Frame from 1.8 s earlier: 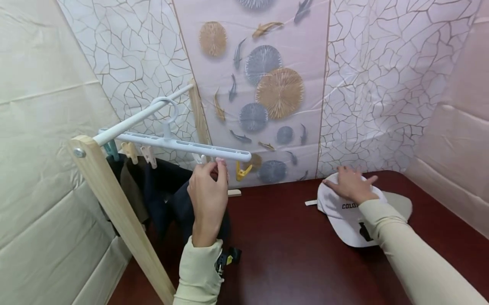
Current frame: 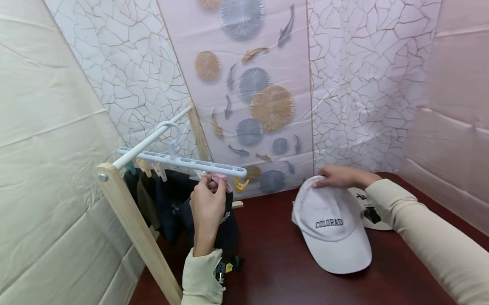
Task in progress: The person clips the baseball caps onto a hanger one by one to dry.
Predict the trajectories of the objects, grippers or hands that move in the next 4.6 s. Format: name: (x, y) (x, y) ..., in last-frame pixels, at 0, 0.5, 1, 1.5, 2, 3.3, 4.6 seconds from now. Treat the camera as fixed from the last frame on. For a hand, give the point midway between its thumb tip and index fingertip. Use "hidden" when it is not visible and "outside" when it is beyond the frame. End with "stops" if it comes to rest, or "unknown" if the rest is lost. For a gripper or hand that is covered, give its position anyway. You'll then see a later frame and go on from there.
white Colorado baseball cap: (330, 225) (297, 230) (259, 236) (248, 240) (250, 244) (236, 235) (233, 227)
right hand: (319, 186) (288, 192) (263, 200) (252, 199) (245, 207) (243, 195) (232, 182)

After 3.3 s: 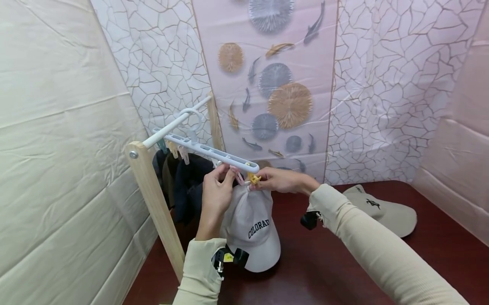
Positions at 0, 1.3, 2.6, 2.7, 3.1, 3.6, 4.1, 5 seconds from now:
white Colorado baseball cap: (252, 225) (251, 215) (234, 209) stops
pale blue clip hanger: (202, 150) (205, 150) (210, 148) (210, 148) (210, 149) (195, 150) stops
left hand: (242, 166) (241, 165) (272, 158) (272, 155) (280, 157) (271, 172) (264, 179) (257, 189)
right hand: (256, 189) (247, 175) (267, 191) (267, 192) (274, 192) (299, 205) (342, 193) (352, 200)

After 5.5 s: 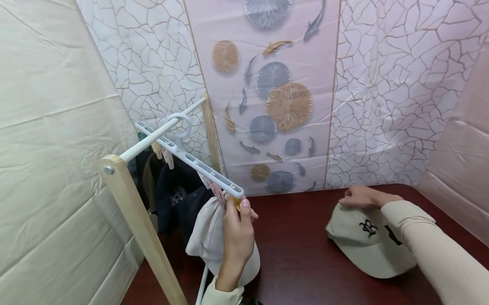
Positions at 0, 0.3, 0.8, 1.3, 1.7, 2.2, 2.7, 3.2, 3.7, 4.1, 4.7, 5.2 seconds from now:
khaki baseball cap: (368, 237) (339, 236) (315, 236) (300, 259) (295, 262) (291, 262) (280, 268) (270, 266) (261, 265) (260, 265) (262, 265) (257, 263)
left hand: (253, 200) (253, 200) (253, 200) (252, 199) (249, 200) (243, 203) (241, 203) (242, 204) (240, 206) (245, 203) (249, 204) (245, 204)
right hand: (350, 202) (340, 197) (319, 204) (290, 217) (286, 222) (279, 229) (272, 236) (264, 236) (251, 229) (251, 228) (252, 223) (249, 217)

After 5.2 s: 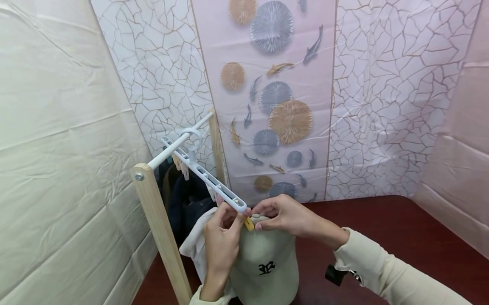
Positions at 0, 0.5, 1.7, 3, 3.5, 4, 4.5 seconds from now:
khaki baseball cap: (265, 265) (260, 256) (257, 262) (316, 272) stops
wooden drying rack with white rails: (182, 140) (182, 140) (182, 138) (166, 149) (186, 144) (223, 138) (248, 128)
left hand: (253, 209) (259, 208) (172, 231) (145, 252) (151, 258) (175, 243) (188, 220)
right hand: (256, 222) (257, 216) (256, 221) (285, 197) (294, 180) unknown

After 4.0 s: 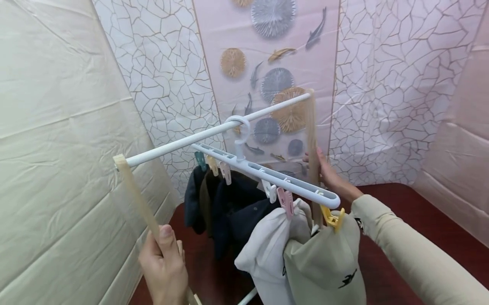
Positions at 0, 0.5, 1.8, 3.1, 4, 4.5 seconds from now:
pale blue clip hanger: (251, 169) (251, 169) (251, 169) (267, 139) (271, 133) (278, 132)
wooden drying rack with white rails: (223, 128) (249, 117) (276, 101) stops
left hand: (178, 230) (189, 208) (212, 154) (254, 154) (219, 142) (219, 142)

